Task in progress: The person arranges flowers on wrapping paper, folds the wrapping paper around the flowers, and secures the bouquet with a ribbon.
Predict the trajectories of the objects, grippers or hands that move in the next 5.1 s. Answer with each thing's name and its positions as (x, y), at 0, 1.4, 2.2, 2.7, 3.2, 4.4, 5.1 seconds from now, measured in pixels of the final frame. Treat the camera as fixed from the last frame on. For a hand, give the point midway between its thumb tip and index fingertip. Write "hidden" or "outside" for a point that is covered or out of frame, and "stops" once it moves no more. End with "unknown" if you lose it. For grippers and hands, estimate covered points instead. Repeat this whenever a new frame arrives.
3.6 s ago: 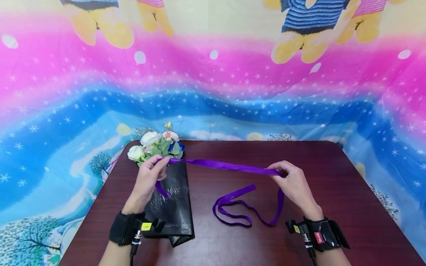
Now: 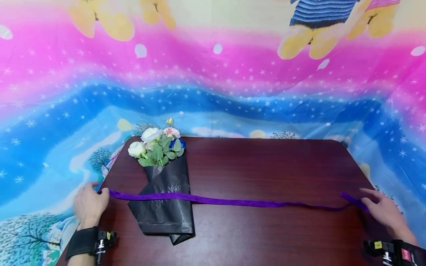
bouquet wrapped in black paper: (166, 184) (166, 184) (166, 184) (166, 182) (165, 182) (161, 170) (159, 152)
left hand: (98, 188) (141, 176) (151, 176) (152, 184) (157, 184) (148, 171) (150, 157)
right hand: (363, 192) (249, 171) (200, 177) (183, 184) (174, 184) (172, 170) (175, 155)

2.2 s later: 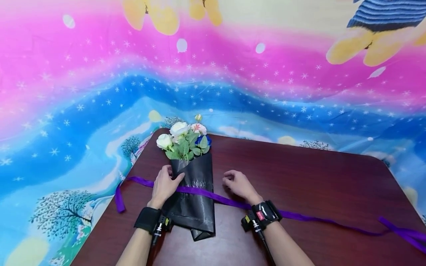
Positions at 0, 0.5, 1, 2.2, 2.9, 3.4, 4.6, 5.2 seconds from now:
bouquet wrapped in black paper: (192, 177) (191, 178) (190, 178) (188, 166) (191, 148) (201, 139) (254, 172) (271, 170)
left hand: (177, 170) (177, 178) (181, 179) (176, 165) (181, 152) (194, 143) (243, 161) (248, 168)
right hand: (224, 177) (207, 182) (198, 181) (199, 167) (205, 152) (217, 147) (264, 172) (277, 171)

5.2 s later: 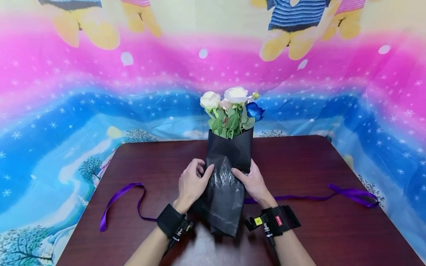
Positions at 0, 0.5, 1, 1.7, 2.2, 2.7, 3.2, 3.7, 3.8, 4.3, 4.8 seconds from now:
bouquet wrapped in black paper: (228, 162) (227, 161) (229, 169) (231, 175) (229, 181) stops
left hand: (208, 165) (216, 167) (218, 167) (221, 174) (220, 181) (218, 181) (223, 189) (223, 195) (223, 196) (220, 196) (205, 192)
right hand: (234, 162) (234, 162) (236, 163) (238, 171) (236, 176) (239, 177) (233, 184) (232, 189) (231, 189) (235, 186) (249, 184)

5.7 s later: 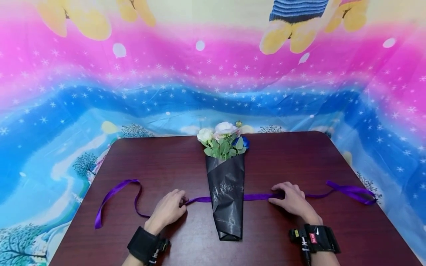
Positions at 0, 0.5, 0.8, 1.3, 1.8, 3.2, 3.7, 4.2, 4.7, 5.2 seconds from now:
purple satin ribbon: (249, 197) (249, 197) (250, 198) (256, 201) (267, 207) (246, 186) (238, 183) (226, 179) (219, 177) (218, 178)
left hand: (186, 204) (178, 203) (174, 202) (170, 189) (191, 173) (226, 166) (225, 167) (217, 166) (209, 174) (229, 191)
right hand: (272, 194) (281, 199) (281, 197) (279, 188) (263, 182) (229, 172) (226, 176) stops

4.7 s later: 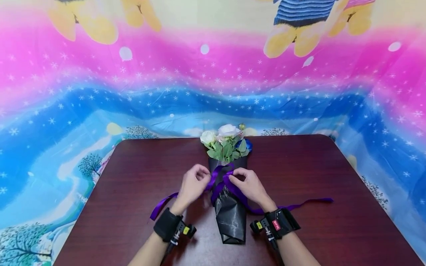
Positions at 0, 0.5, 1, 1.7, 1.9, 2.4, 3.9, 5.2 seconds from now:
purple satin ribbon: (225, 180) (227, 181) (223, 183) (213, 178) (213, 178) (214, 179) stops
left hand: (212, 176) (232, 193) (216, 191) (171, 183) (157, 181) (130, 182) (211, 203) (225, 194)

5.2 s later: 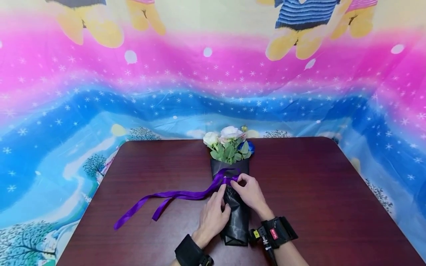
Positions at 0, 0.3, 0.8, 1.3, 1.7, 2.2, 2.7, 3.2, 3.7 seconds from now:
purple satin ribbon: (219, 180) (220, 180) (226, 182) (222, 184) (222, 183) (224, 184) (226, 183) (228, 184) (230, 186)
left hand: (227, 195) (224, 192) (227, 195) (212, 184) (202, 186) (190, 182) (179, 181) (174, 177) (172, 176)
right hand: (235, 184) (233, 187) (233, 184) (236, 178) (242, 175) (256, 169) (282, 161) (305, 167) (322, 177)

